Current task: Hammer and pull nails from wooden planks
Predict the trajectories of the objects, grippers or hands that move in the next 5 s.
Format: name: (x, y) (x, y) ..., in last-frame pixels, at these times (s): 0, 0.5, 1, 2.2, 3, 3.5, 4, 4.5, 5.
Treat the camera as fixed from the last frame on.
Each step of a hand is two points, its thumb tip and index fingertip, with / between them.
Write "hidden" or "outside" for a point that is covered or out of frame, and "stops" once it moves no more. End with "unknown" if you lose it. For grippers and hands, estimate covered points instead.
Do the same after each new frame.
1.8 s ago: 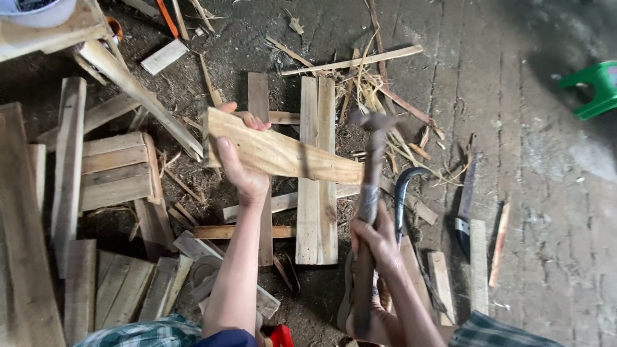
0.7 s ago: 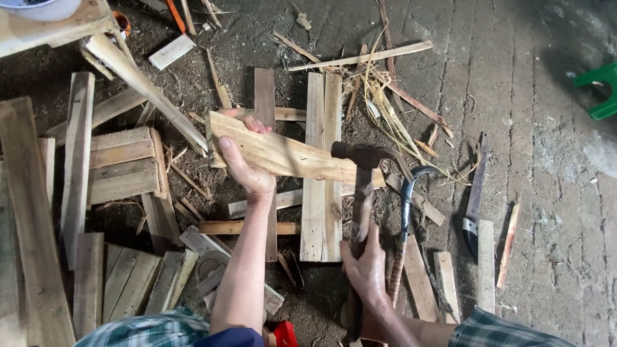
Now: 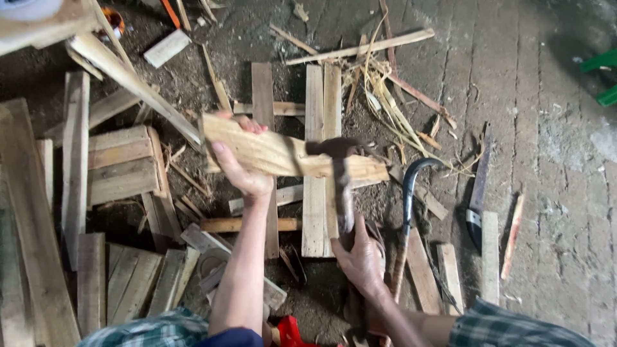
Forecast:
light wooden plank: (287, 156) (279, 157) (284, 158) (292, 155) (307, 149) (330, 159) (343, 159) (365, 172) (356, 169)
claw hammer: (345, 207) (376, 204) (383, 206) (363, 210) (373, 213) (383, 216) (414, 219) (412, 216) (406, 220)
left hand: (218, 146)/(227, 117) (206, 148)/(218, 120) (204, 146)/(218, 116) (212, 144)/(213, 115) (302, 129)/(214, 143) (314, 154)/(258, 173) (317, 159)/(282, 148) (339, 198)/(317, 135) (326, 188)/(324, 129)
right hand: (333, 241)/(346, 224) (350, 238)/(364, 224) (355, 239)/(371, 225) (344, 237)/(354, 219) (354, 233)/(361, 212) (371, 231)/(369, 212) (428, 257)/(410, 240) (425, 261)/(412, 266) (419, 264)/(405, 271)

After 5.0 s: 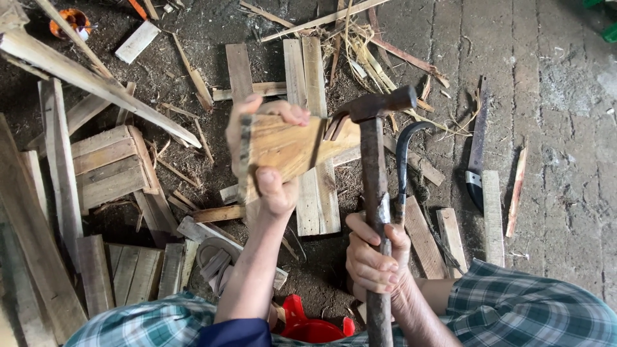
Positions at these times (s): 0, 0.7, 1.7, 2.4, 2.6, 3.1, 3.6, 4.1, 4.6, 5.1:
light wooden plank: (299, 145) (272, 115) (252, 143) (257, 165) (253, 159) (295, 140) (294, 137) (283, 140) (282, 134) (271, 136)
claw hammer: (376, 191) (426, 209) (436, 208) (388, 212) (368, 216) (367, 200) (357, 203) (357, 198) (366, 170) (372, 170)
left hand: (266, 168)/(259, 106) (208, 112)/(212, 43) (125, 134)/(178, 30) (228, 169)/(127, 112) (203, 171)/(158, 117) (270, 177)/(246, 136) (258, 178)/(241, 146) (242, 177)/(226, 144) (242, 172)/(233, 132) (232, 168)/(220, 128)
right hand: (391, 234)/(380, 243) (424, 262)/(406, 232) (407, 237)/(413, 211) (376, 229)/(372, 214) (357, 239)/(352, 227) (361, 209)/(354, 203) (349, 222)/(344, 202) (348, 209)/(344, 193) (354, 186)/(353, 162) (359, 185)/(359, 170)

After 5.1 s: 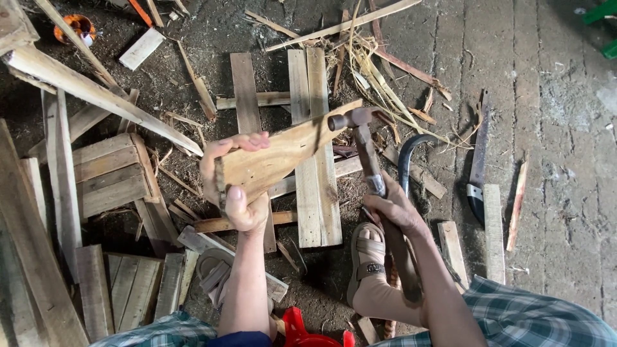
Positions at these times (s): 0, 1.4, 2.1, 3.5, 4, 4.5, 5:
light wooden plank: (281, 154) (272, 150) (273, 153) (262, 150) (262, 150) (264, 155) (275, 150)
claw hammer: (376, 183) (381, 154) (391, 154) (362, 177) (366, 169) (346, 174) (350, 169)
left hand: (242, 186)/(230, 146) (239, 179)/(223, 136) (237, 184)/(221, 141) (237, 159)/(187, 147) (230, 170)/(188, 149) (230, 172)/(190, 151) (241, 175)/(202, 148)
right hand: (363, 198)/(363, 183) (374, 179)/(378, 161) (396, 164)/(393, 148) (343, 193)/(358, 181) (348, 186)/(360, 174) (342, 199)/(349, 176) (343, 191)/(350, 175)

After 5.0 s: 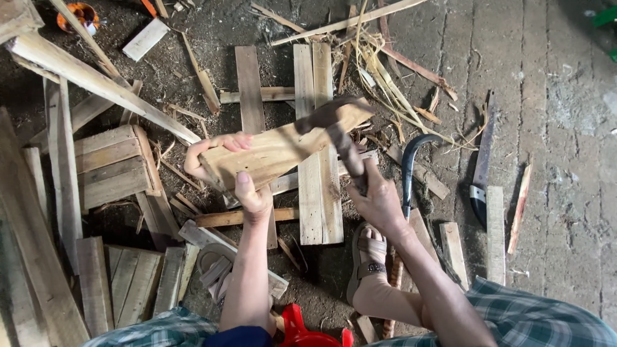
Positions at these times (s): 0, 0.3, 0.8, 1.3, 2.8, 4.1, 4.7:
light wooden plank: (281, 148) (280, 146) (277, 131) (304, 125) (292, 125) (375, 32) (368, 28)
claw hammer: (355, 169) (355, 172) (387, 179) (379, 188) (360, 176) (400, 135) (390, 134)
small metal nail: hidden hidden hidden hidden hidden (393, 53) (367, 75)
left hand: (247, 173)/(207, 145) (237, 169)/(198, 145) (255, 135)/(170, 133) (263, 139)/(250, 151) (260, 127)/(244, 139) outside outside
right hand: (347, 190)/(354, 174) (345, 195)/(354, 171) (371, 184)/(373, 167) (364, 182)/(370, 175) (347, 187)/(358, 171) (380, 143)/(390, 131) (370, 142)/(374, 143)

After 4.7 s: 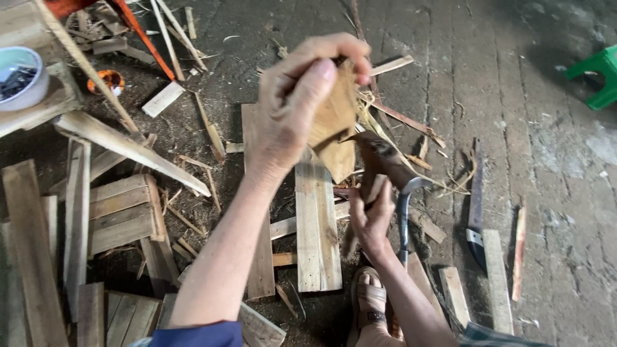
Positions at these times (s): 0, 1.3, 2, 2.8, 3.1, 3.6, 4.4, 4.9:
light wooden plank: (335, 118) (329, 129) (382, 117) (396, 135) (361, 133) (316, 148) (262, 215) (266, 214)
claw hammer: (376, 183) (375, 195) (409, 198) (433, 214) (459, 226) (486, 285) (532, 217) (427, 262)
left hand: (331, 71)/(360, 60) (342, 82)/(357, 67) (387, 133)/(395, 107) (391, 152)/(409, 128) (373, 138)/(385, 111) (338, 166)/(326, 112) (276, 211)/(277, 187) (277, 209)/(270, 184)
right hand: (359, 190)/(362, 191) (361, 197)/(371, 177) (391, 218)/(393, 202) (420, 237)/(426, 231) (445, 256)/(448, 250) (474, 323)/(477, 312) (491, 215)/(493, 204) (425, 265)/(432, 251)

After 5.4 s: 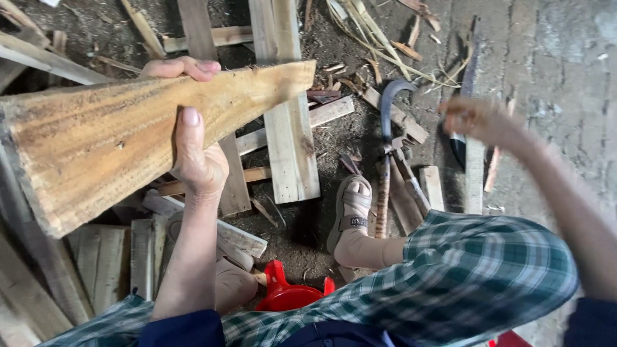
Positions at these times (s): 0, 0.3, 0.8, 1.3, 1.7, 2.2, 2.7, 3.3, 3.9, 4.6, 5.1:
light wooden plank: (178, 118) (167, 122) (177, 129) (189, 123) (185, 125) (173, 118) (142, 119) (125, 112) (160, 124) (185, 129) (189, 133)
left hand: (189, 108)/(187, 76) (191, 107)/(183, 70) (196, 114)/(192, 78) (203, 110)/(193, 74) (196, 110)/(183, 78) (167, 109)/(158, 80) (118, 109)/(97, 85) (106, 106)/(104, 67) outside outside outside
right hand: (442, 127)/(431, 114) (350, 160)/(345, 157) (331, 184)/(328, 178) (333, 183)/(326, 182) (334, 179)/(329, 174) (345, 161)/(347, 163) outside/(279, 13) unknown

